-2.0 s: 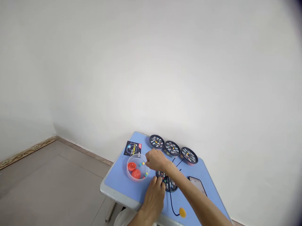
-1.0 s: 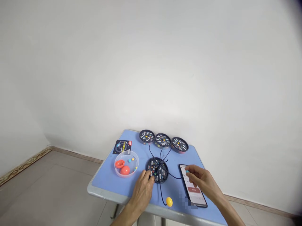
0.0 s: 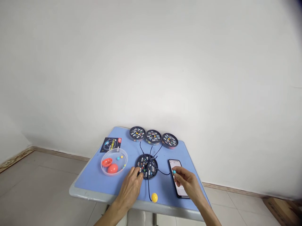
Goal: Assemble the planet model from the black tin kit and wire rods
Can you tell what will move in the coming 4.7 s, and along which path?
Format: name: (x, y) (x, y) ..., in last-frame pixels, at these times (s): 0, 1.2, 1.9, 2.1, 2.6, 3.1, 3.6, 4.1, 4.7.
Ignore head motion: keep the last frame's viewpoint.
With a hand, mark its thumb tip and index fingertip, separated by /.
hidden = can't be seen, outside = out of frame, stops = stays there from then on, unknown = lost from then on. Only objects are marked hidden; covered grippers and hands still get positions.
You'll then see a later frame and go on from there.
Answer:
small teal planet ball: (174, 172) (174, 176) (177, 178) (176, 181) (178, 184) (171, 186) (171, 188) (169, 187) (166, 185)
right hand: (173, 172)/(171, 171) (173, 176)/(172, 176) (178, 179)/(175, 177) (177, 182)/(174, 180) (178, 185)/(175, 182) (172, 186)/(168, 184) (173, 190)/(169, 184) (171, 189)/(167, 182) (167, 182)/(163, 182)

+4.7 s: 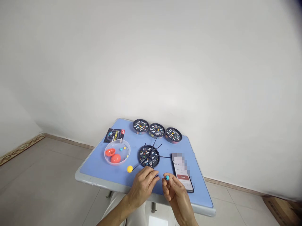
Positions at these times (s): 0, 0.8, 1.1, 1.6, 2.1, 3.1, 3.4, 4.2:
small teal planet ball: (167, 178) (159, 175) (158, 176) hidden hidden hidden (147, 173) (147, 173)
left hand: (157, 176)/(160, 173) (157, 175)/(156, 183) (157, 176)/(157, 182) (155, 175)/(156, 184) (154, 174)/(154, 184) unknown
right hand: (169, 176)/(164, 175) (159, 173)/(156, 174) (159, 175)/(155, 175) (157, 175)/(155, 179) (156, 175)/(155, 175) (140, 170)/(137, 173) (120, 149)/(120, 157) (124, 138)/(123, 141)

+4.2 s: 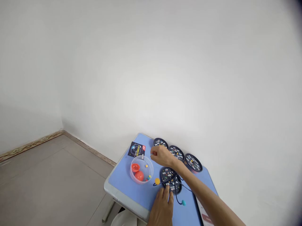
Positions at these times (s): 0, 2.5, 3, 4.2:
small blue planet ball: hidden hidden (213, 206) (198, 202)
clear plastic bowl of planet parts: (142, 169) (134, 174) stops
left hand: (168, 205)/(171, 192) (129, 189)/(131, 178) (174, 219)/(178, 208) (189, 206)/(189, 198)
right hand: (153, 155)/(152, 158) (218, 213)/(211, 215) (219, 205)/(212, 202) (206, 203)/(199, 200)

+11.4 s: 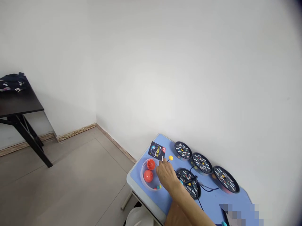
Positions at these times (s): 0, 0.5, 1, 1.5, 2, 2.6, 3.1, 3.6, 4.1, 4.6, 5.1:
small yellow planet ball: hidden hidden outside outside outside (236, 207) (225, 196) (224, 196) (222, 198) (220, 199) (219, 200)
right hand: (163, 170)/(158, 173) (167, 199)/(160, 194) outside outside outside (239, 209)/(231, 204) (228, 198)/(222, 196) (225, 198)/(220, 196) (223, 200)/(220, 199) (225, 199)/(218, 205) (229, 204)/(221, 209)

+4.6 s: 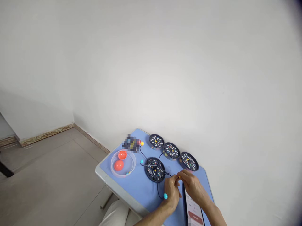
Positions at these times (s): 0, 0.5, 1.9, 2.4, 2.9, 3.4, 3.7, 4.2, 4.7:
right hand: (181, 175)/(176, 182) (184, 179)/(179, 185) (179, 175)/(177, 181) (182, 177)/(180, 175) (133, 181)/(130, 187) (123, 172)/(126, 166) (122, 169)/(124, 164) (126, 163)/(127, 156) (119, 165)/(121, 158)

